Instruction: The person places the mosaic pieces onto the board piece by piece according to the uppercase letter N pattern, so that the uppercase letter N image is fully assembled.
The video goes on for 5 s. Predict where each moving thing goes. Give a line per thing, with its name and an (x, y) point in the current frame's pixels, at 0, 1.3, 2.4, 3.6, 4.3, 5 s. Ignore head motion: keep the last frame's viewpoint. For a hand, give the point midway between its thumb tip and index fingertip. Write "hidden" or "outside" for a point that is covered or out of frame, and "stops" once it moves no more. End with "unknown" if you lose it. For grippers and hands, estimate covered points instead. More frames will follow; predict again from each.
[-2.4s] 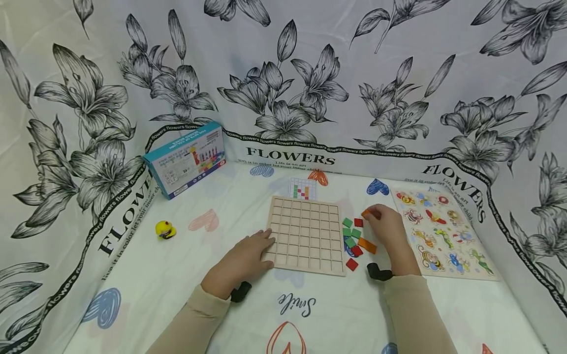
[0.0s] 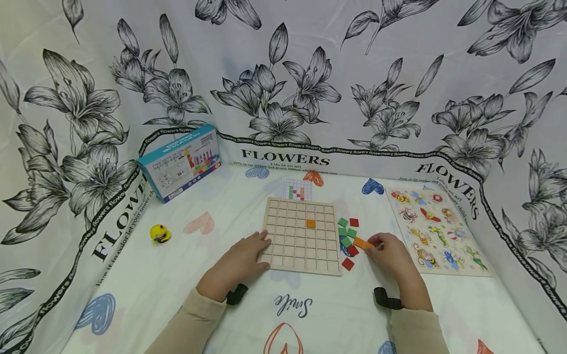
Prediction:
orange square tile: (367, 246) (310, 232) stops
orange square tile: (359, 242) (359, 242) (358, 242) (310, 238) stops
right hand: (362, 249) (306, 232) (354, 244) (309, 238) (305, 242) (333, 231)

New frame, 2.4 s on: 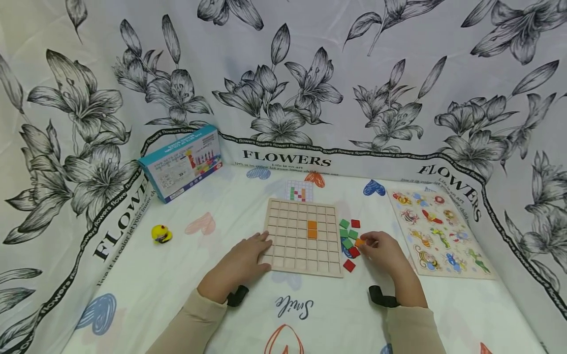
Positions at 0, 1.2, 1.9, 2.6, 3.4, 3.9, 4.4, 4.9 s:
orange square tile: (360, 243) (312, 239) stops
red square tile: (353, 252) hidden hidden hidden (353, 251) (356, 247) (315, 247) (311, 253)
right hand: (355, 245) (310, 239) (306, 243) (335, 232) (349, 255) (351, 248) (311, 248) (307, 253)

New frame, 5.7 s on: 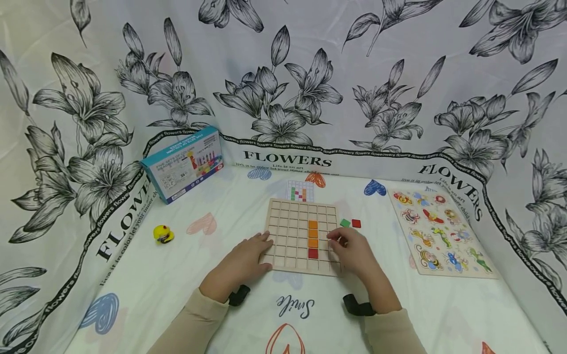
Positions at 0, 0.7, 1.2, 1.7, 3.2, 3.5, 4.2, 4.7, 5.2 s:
red square tile: hidden (349, 264) (349, 260) (306, 235) (302, 243) stops
red square tile: (356, 223) (356, 223) (356, 223) (356, 223) (356, 223) (356, 223) (356, 224) (298, 224) (292, 231)
right hand: (324, 243) (343, 266) (342, 260) (303, 235) (339, 214) (354, 219) (351, 224) (295, 223) (287, 228)

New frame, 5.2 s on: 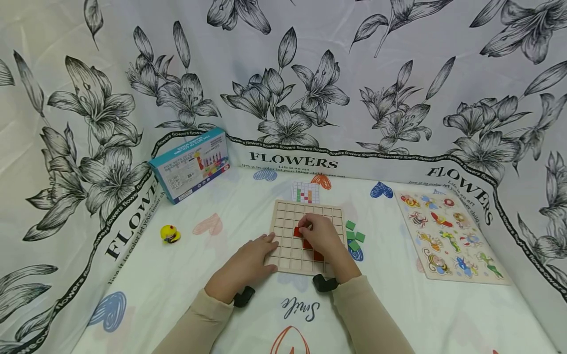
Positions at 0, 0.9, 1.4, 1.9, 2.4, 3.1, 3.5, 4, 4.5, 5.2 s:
green square tile: (360, 237) (360, 237) (359, 236) (359, 235) (361, 235) (293, 218) (288, 222) stops
right hand: (292, 230) (295, 228) (350, 230) (353, 237) (358, 233) (289, 216) (283, 220) (284, 223) (294, 218) (348, 222)

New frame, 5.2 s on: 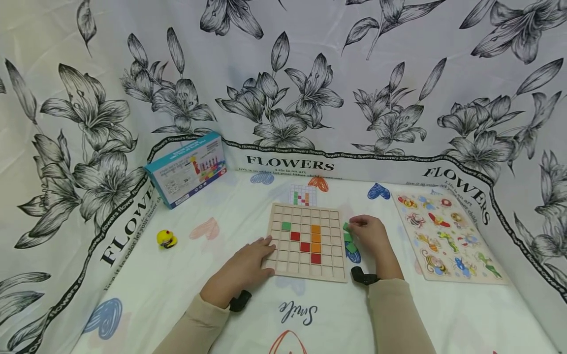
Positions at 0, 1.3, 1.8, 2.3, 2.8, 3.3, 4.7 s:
green square tile: (347, 227) (295, 228) (284, 233) stops
green square tile: (347, 237) (347, 237) (347, 237) (347, 237) (347, 237) (347, 237) (298, 237)
right hand: (345, 224) (292, 226) (279, 230) (278, 235) (288, 219) (340, 229) (295, 235)

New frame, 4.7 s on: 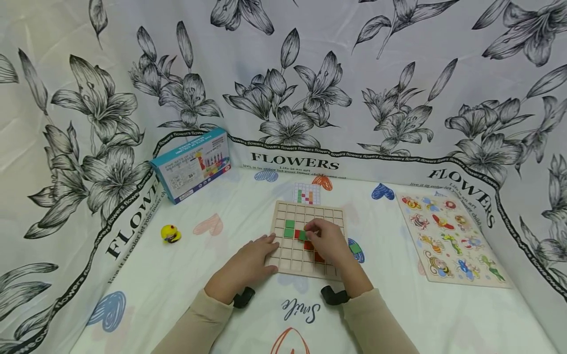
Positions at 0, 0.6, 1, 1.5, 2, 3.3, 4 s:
green square tile: (303, 235) (287, 241) stops
right hand: (300, 233) (283, 239) (283, 242) (283, 241) (335, 228) (355, 246) unknown

